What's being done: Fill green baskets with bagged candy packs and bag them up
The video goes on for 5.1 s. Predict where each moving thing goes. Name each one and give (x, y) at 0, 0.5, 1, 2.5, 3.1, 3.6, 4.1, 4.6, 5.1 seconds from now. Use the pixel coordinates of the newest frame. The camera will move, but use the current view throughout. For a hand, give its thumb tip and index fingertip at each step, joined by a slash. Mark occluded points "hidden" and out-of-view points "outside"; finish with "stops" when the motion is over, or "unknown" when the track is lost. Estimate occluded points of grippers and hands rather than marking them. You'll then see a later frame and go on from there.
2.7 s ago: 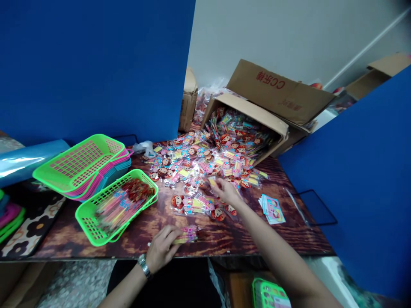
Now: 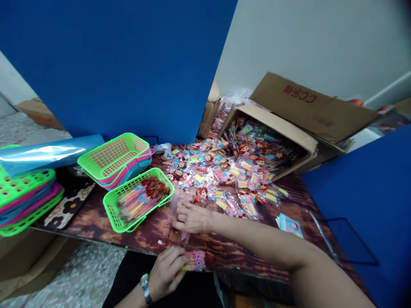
bunch of bagged candy packs: (194, 260) (194, 260) (194, 260) (189, 237) (192, 229) (195, 232) stops
bagged candy pack with cartoon girl: (179, 216) (199, 206) hidden (191, 225) hidden hidden hidden hidden hidden
bagged candy pack with cartoon girl: hidden hidden (232, 208) (232, 208) (232, 208) (227, 208) (228, 211) (229, 216) (234, 221)
left hand: (181, 266)/(189, 260) (179, 257)/(187, 252) (178, 259)/(185, 254) (178, 250)/(184, 243) (184, 242)/(189, 221) (187, 245)/(191, 225) stops
right hand: (181, 224)/(180, 225) (207, 212)/(207, 209) unknown

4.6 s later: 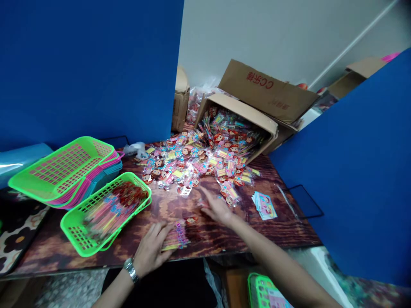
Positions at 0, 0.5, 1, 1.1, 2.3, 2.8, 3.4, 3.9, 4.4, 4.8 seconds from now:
bagged candy pack with cartoon girl: (211, 206) (216, 210) (223, 212) (231, 210) hidden hidden hidden hidden hidden hidden
bagged candy pack with cartoon girl: hidden hidden hidden hidden (179, 182) (174, 200) (167, 206) (170, 216) hidden hidden
right hand: (206, 206)/(201, 194) (212, 210)/(209, 199) (219, 202)/(221, 200) (216, 204)/(218, 200) (177, 191)/(182, 184) (184, 207)/(182, 207) (174, 209)/(163, 199) (170, 217)/(165, 212) (168, 217)/(169, 219) (180, 189)/(176, 182)

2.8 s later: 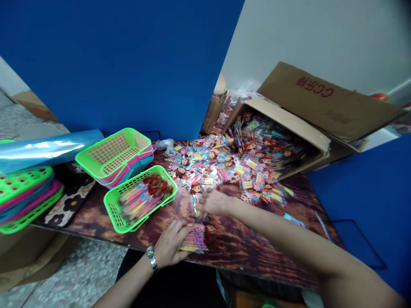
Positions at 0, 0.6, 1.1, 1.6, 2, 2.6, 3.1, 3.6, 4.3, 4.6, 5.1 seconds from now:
bagged candy pack with cartoon girl: (196, 201) (189, 205) (192, 216) hidden hidden hidden hidden hidden hidden hidden hidden
right hand: (205, 210)/(204, 209) (196, 209)/(186, 197) (192, 217)/(187, 210) (190, 216)/(189, 219) (203, 191)/(200, 183) (202, 193)/(198, 183) (213, 200)/(214, 204) (216, 175)/(214, 173) (240, 215)/(235, 208) (236, 207)/(233, 208) (228, 211)/(220, 208)

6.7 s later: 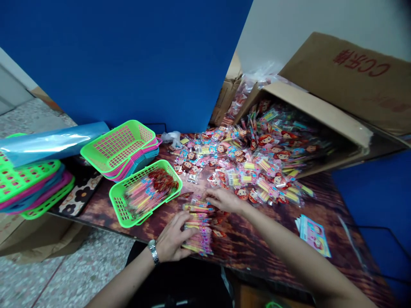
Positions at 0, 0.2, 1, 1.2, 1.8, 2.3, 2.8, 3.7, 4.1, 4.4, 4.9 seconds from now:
bagged candy pack with cartoon girl: (228, 179) (228, 179) (228, 179) (227, 180) (205, 194) (199, 204) hidden hidden hidden hidden hidden
left hand: (191, 248)/(198, 231) (191, 247)/(198, 231) (190, 249)/(198, 233) (190, 249)/(198, 233) (191, 249)/(198, 233) (191, 249)/(198, 233) (193, 250)/(198, 233) (195, 251)/(198, 232) (192, 249)/(197, 233) (190, 251)/(196, 234) (196, 244)/(197, 221)
right hand: (206, 200)/(203, 200) (205, 202)/(207, 202) (225, 201)/(212, 190) (223, 192)/(218, 191) (206, 188)/(203, 187) (201, 206)/(195, 202) (202, 215)/(194, 199) (199, 212)/(195, 204) (199, 214)/(194, 205) (200, 220)/(194, 204) (204, 256)/(191, 202)

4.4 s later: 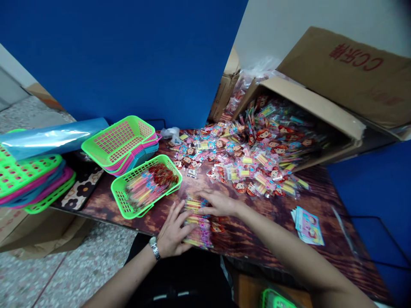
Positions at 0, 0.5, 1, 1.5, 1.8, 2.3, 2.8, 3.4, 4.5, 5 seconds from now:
green plastic basket with candy packs: (146, 187) (146, 187) (146, 187) (146, 187) (146, 187) (146, 187) (168, 195) (174, 194) (182, 193) (180, 194)
bunch of bagged candy packs: (198, 223) (198, 221) (195, 218) (196, 214) (195, 211) (199, 206) (217, 208) (176, 191) (171, 189) (168, 192)
left hand: (191, 241)/(196, 225) (196, 234)/(197, 213) (199, 232)/(190, 197) (185, 237)/(180, 224) (187, 230)/(179, 210) (134, 226)/(144, 207) (180, 222)/(186, 214) (181, 225)/(186, 220) (179, 218)/(180, 189) (171, 220)/(170, 188)
right hand: (200, 212)/(194, 197) (204, 245)/(191, 195) (204, 238)/(191, 200) (203, 231)/(190, 196) (202, 228)/(190, 196) (207, 222)/(199, 190) (213, 213)/(214, 176) (171, 198)/(178, 165) (175, 186)/(173, 169) (170, 197)/(168, 175)

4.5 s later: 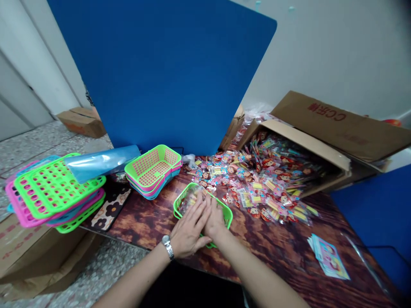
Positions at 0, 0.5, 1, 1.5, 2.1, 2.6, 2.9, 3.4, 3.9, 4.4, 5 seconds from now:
green plastic basket with candy packs: (202, 216) (198, 217) (198, 217) (198, 217) (198, 217) (198, 217) (198, 217) (198, 218) (195, 218) (178, 216) (174, 216)
bunch of bagged candy packs: (198, 210) (197, 213) (200, 215) (201, 218) (202, 216) (199, 216) (201, 217) (203, 214) (201, 218) (185, 214) (183, 212)
left hand: (210, 239)/(211, 210) (200, 241)/(199, 209) (205, 220)/(204, 197) (207, 233)/(208, 197) (202, 231)/(204, 194) (191, 222)/(203, 195) (200, 224)/(208, 197) (204, 244)/(211, 203) (185, 237)/(208, 206) (163, 222)/(194, 207) (163, 213)/(191, 208)
right hand: (199, 207)/(197, 191) (199, 217)/(195, 196) (203, 220)/(198, 193) (205, 232)/(202, 200) (205, 223)/(201, 202) (202, 221)/(200, 204) (201, 223)/(199, 205) (209, 231)/(204, 214) (219, 208)/(216, 197) (218, 198)/(215, 188) (216, 194)/(214, 184)

